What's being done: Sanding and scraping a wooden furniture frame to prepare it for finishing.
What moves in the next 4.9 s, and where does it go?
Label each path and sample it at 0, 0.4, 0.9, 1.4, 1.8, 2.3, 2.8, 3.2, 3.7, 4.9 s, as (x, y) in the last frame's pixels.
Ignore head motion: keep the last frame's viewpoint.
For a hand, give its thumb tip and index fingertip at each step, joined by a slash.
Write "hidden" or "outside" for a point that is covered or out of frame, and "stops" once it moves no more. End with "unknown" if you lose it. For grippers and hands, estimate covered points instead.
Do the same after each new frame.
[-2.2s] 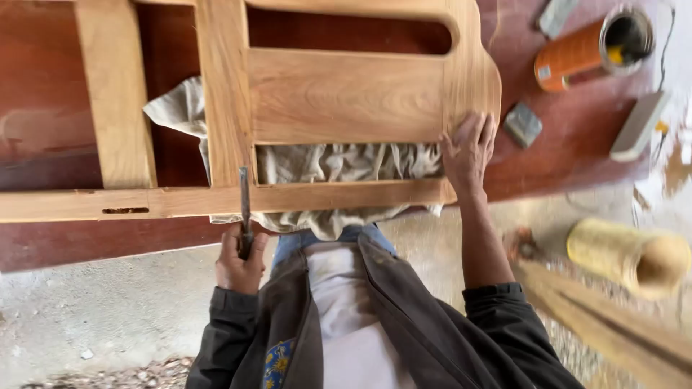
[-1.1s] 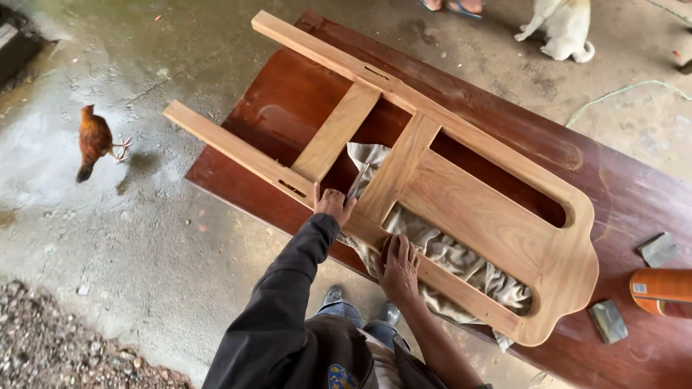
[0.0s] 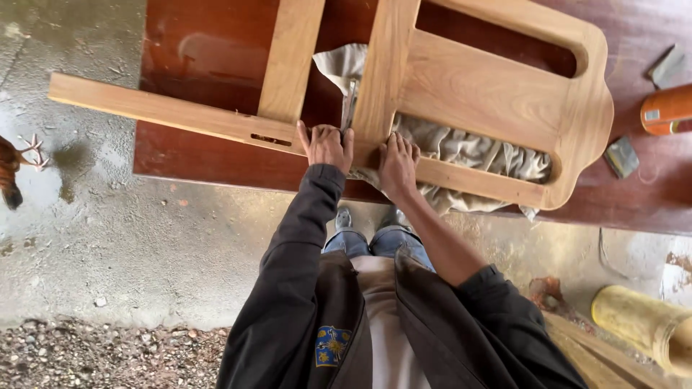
right hand: (381, 146)/(392, 134) (383, 155)/(388, 145) (381, 147)/(388, 139) (381, 154)/(385, 147) (384, 151)/(387, 156) (425, 163)/(418, 155) (388, 171)/(392, 149) (387, 159)/(391, 142) (381, 167)/(389, 142) (380, 146)/(392, 128)

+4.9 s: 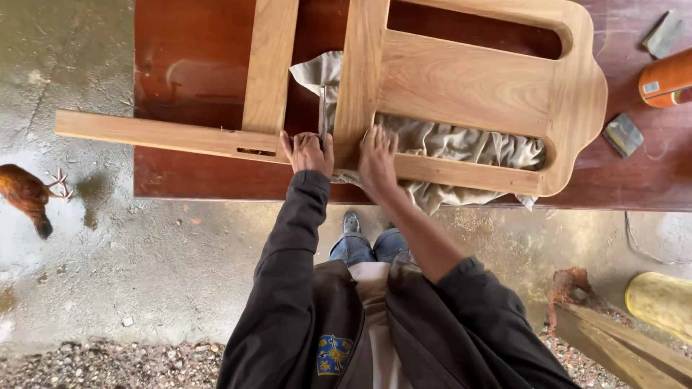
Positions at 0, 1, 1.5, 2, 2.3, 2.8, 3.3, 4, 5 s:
small piece of sandpaper: (365, 138) (370, 148) (372, 147) (370, 145) (368, 147) (367, 143) (367, 145) (367, 149) (381, 148)
right hand: (362, 148)/(372, 128) (364, 160)/(374, 142) (365, 152)/(373, 139) (366, 155)/(371, 137) (364, 160)/(370, 140) (366, 152)/(371, 134) (366, 153)/(372, 136) (365, 165)/(367, 146) (380, 151)/(379, 140)

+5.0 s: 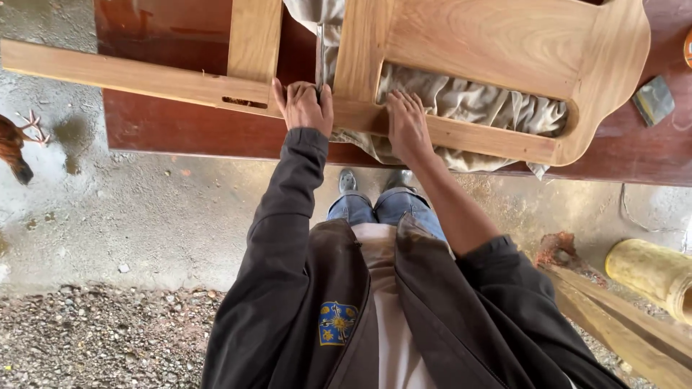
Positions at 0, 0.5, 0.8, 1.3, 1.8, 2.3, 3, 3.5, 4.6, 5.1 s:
small piece of sandpaper: (388, 105) (401, 113) (411, 114) (420, 107) (435, 112) (440, 113) (446, 114) hidden hidden hidden
right hand: (387, 108)/(387, 95) (405, 129)/(402, 111) (410, 129)/(409, 113) (419, 116)/(417, 103) (431, 118)/(430, 107) (453, 128)/(444, 112) (446, 130)/(445, 114) (447, 129)/(442, 112) (400, 118)/(391, 105) (460, 143)/(464, 119)

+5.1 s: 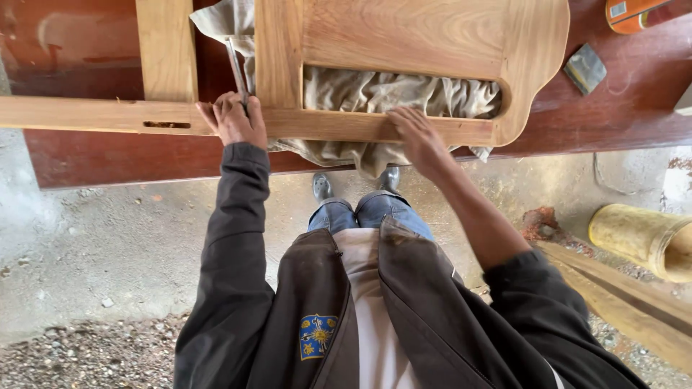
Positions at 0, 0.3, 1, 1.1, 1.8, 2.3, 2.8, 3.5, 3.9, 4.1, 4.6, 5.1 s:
metal scraper with dark handle: (239, 79) (285, 82) (282, 86) (282, 90) (280, 89) (279, 87) (282, 87) (283, 92) (281, 94) (283, 93) (283, 92) (339, 126)
small piece of sandpaper: hidden (390, 111) (395, 114) (396, 114) (400, 109) (448, 111) (497, 112) (481, 113) (333, 112) (386, 114) hidden hidden
left hand: (252, 95)/(251, 108) (301, 93)/(301, 105) (301, 95)/(299, 106) (299, 96)/(298, 107) (299, 95)/(294, 104) (298, 92)/(297, 101) (300, 94)/(304, 106) (303, 93)/(296, 105) (300, 98)/(306, 108) (299, 99)/(312, 114) (304, 100)/(311, 116) (356, 123)/(360, 126)
right hand: (389, 139)/(387, 115) (395, 125)/(388, 107) (435, 128)/(424, 112) (409, 130)/(395, 110) (412, 124)/(402, 106) (474, 126)/(457, 114) (512, 124)/(496, 114) (495, 125)/(483, 110) (352, 127)/(333, 107) (401, 125)/(389, 115) (434, 122)/(417, 110) (483, 119)/(468, 110)

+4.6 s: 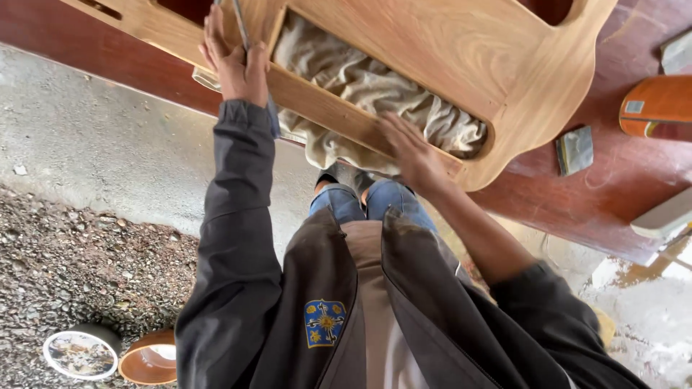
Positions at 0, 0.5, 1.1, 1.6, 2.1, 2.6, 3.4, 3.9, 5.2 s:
metal scraper with dark handle: (242, 28) (292, 98) (310, 135) (305, 136) (311, 130) (308, 130) (321, 139) (322, 142) (322, 135)
small piece of sandpaper: hidden hidden (420, 99) (380, 85) (343, 71) (396, 97) (470, 134) (475, 141) (445, 173)
left hand: (265, 50)/(269, 71) (312, 104)/(319, 108) (340, 121)/(330, 131) (333, 129)/(331, 138) (331, 129)/(334, 137) (334, 130)/(329, 126) (339, 130)/(330, 127) stops
right hand: (395, 141)/(382, 120) (447, 159)/(434, 144) (431, 115)/(418, 105) (360, 47)/(317, 56) (365, 77)/(339, 76) (446, 95)/(404, 107) (490, 138)/(468, 141) (497, 145)/(475, 148) (452, 199)/(441, 175)

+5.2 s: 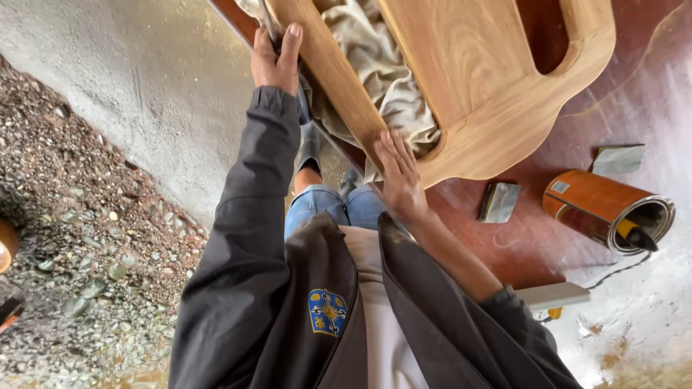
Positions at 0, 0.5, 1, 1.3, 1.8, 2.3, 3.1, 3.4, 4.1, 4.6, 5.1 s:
metal scraper with dark handle: (274, 28) (274, 28) (268, 21) (266, 17) (289, 76) (261, 12) (312, 118) (319, 125) (337, 117) (334, 135) (342, 137)
small piece of sandpaper: (382, 142) (365, 100) (379, 137) (372, 121) (360, 92) (347, 60) (377, 119) (450, 206) (451, 195) (476, 201) (506, 248)
left hand: (296, 30)/(288, 28) (296, 34)/(282, 19) (294, 28)/(290, 27) (290, 25)/(292, 22) (271, 8)/(276, 7) (281, 18)/(285, 28) (331, 121)/(333, 120) (343, 121)/(345, 125) (358, 123)/(344, 124) (362, 119)/(348, 128) (373, 121)/(355, 139)
right hand: (375, 172)/(377, 144) (371, 125)/(360, 104) (388, 159)/(373, 138) (366, 124)/(348, 99) (316, 19)/outside (348, 91)/(341, 58) (383, 147)/(373, 115) (447, 212)/(441, 182) (454, 194)/(451, 175) (477, 201)/(474, 195) (502, 246)/(494, 249)

